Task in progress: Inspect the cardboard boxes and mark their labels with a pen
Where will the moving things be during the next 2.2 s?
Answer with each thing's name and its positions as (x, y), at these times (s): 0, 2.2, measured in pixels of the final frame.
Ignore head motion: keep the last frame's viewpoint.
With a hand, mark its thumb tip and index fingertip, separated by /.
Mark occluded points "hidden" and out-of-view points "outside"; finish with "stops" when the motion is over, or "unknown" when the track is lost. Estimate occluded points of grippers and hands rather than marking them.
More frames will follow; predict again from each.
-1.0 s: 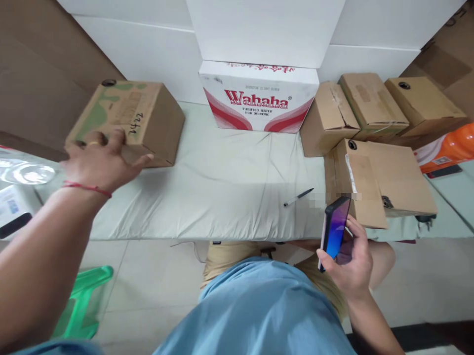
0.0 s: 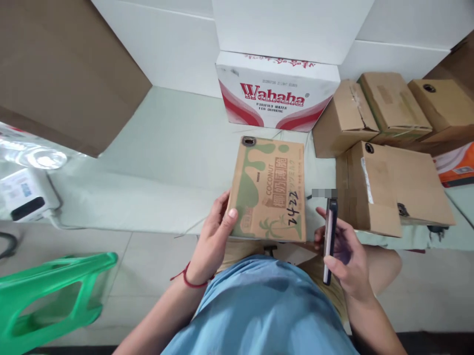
black smartphone: (330, 241) (425, 200)
left hand: (234, 206)/(237, 189) (223, 204)/(229, 206)
right hand: (320, 252)/(327, 221) (293, 207)/(287, 196)

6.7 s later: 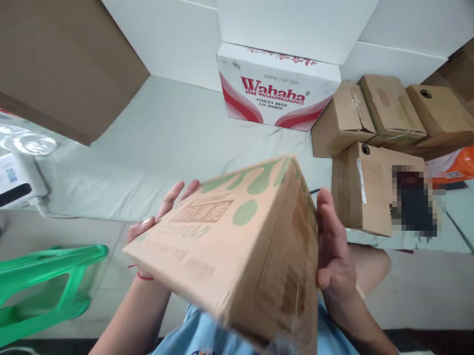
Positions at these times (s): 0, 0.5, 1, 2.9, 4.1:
green-printed coconut cardboard box: (233, 247) (262, 233) (277, 236) (287, 202) (291, 195)
black and clear pen: (313, 191) (313, 191) (313, 191) hidden (260, 202)
left hand: (150, 212)/(182, 183) (198, 230)/(196, 184) (197, 264)/(195, 229) (249, 184)/(250, 169) (249, 183)/(251, 168)

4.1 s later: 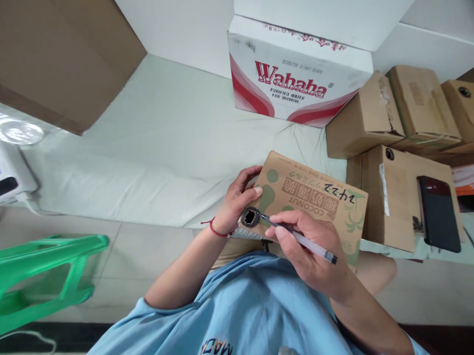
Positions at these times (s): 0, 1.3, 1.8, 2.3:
black and clear pen: (298, 237) (278, 246) (286, 250) (398, 258)
left hand: (263, 189)/(263, 170) (263, 189)/(262, 171) (263, 189)/(263, 171) (257, 188)/(252, 177)
right hand: (274, 232)/(269, 225) (254, 242)/(251, 228) (269, 239)/(263, 239) (372, 236)/(378, 225)

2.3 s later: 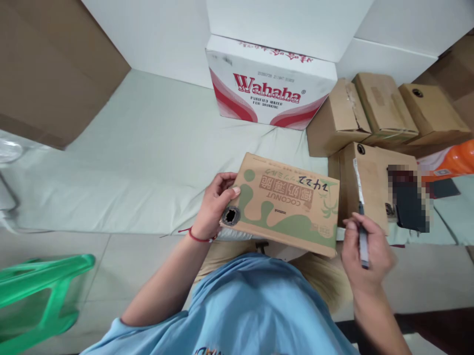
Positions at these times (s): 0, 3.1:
green-printed coconut cardboard box: (285, 204) (276, 190)
black smartphone: (409, 200) (347, 226)
left hand: (240, 187)/(237, 178) (221, 210)/(208, 202)
right hand: (349, 223)/(353, 212) (323, 245)/(335, 212)

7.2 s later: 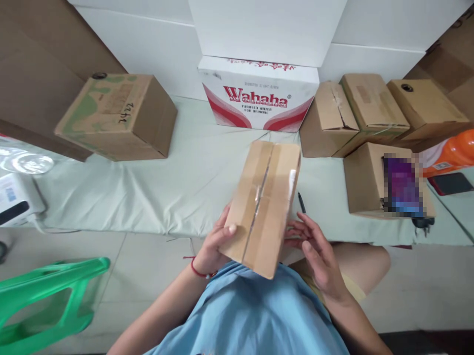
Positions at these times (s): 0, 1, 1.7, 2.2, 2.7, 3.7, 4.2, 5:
black and clear pen: (303, 207) hidden hidden hidden hidden (307, 209) (331, 175) (287, 172)
small taped cardboard box with white label: (267, 212) (296, 241) (273, 203) (271, 199) (292, 219) (267, 216) (271, 217) (273, 218)
right hand: (303, 242)/(299, 215) (334, 227)/(305, 217) (308, 253)/(303, 225) (300, 251)/(298, 225) unknown

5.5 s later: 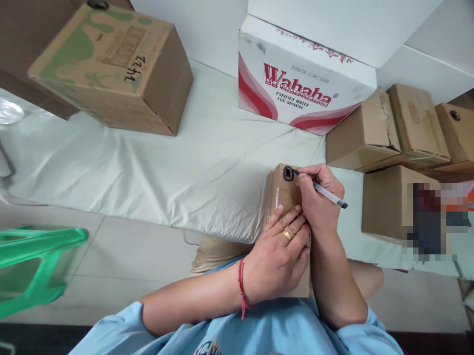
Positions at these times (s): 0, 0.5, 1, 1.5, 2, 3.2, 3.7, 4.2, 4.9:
black smartphone: (428, 220) (428, 220) (428, 220) (428, 220) (428, 220) (423, 215) (423, 209) (385, 208) (303, 204)
black and clear pen: (321, 190) (326, 196) (317, 190) (317, 190) (324, 194) (338, 227) stops
left hand: (305, 250)/(316, 228) (306, 249)/(314, 226) (307, 249)/(314, 226) (306, 248)/(316, 227) (305, 249)/(314, 228) (304, 247)/(315, 229) (304, 246)/(315, 229) (308, 260)/(313, 237) (294, 290)/(309, 288)
right hand: (303, 176)/(299, 177) (305, 182)/(301, 186) (298, 173)/(295, 174) (294, 174)/(291, 176) (300, 182)/(296, 186) (418, 227)/(455, 228) (393, 215)/(420, 220) unknown

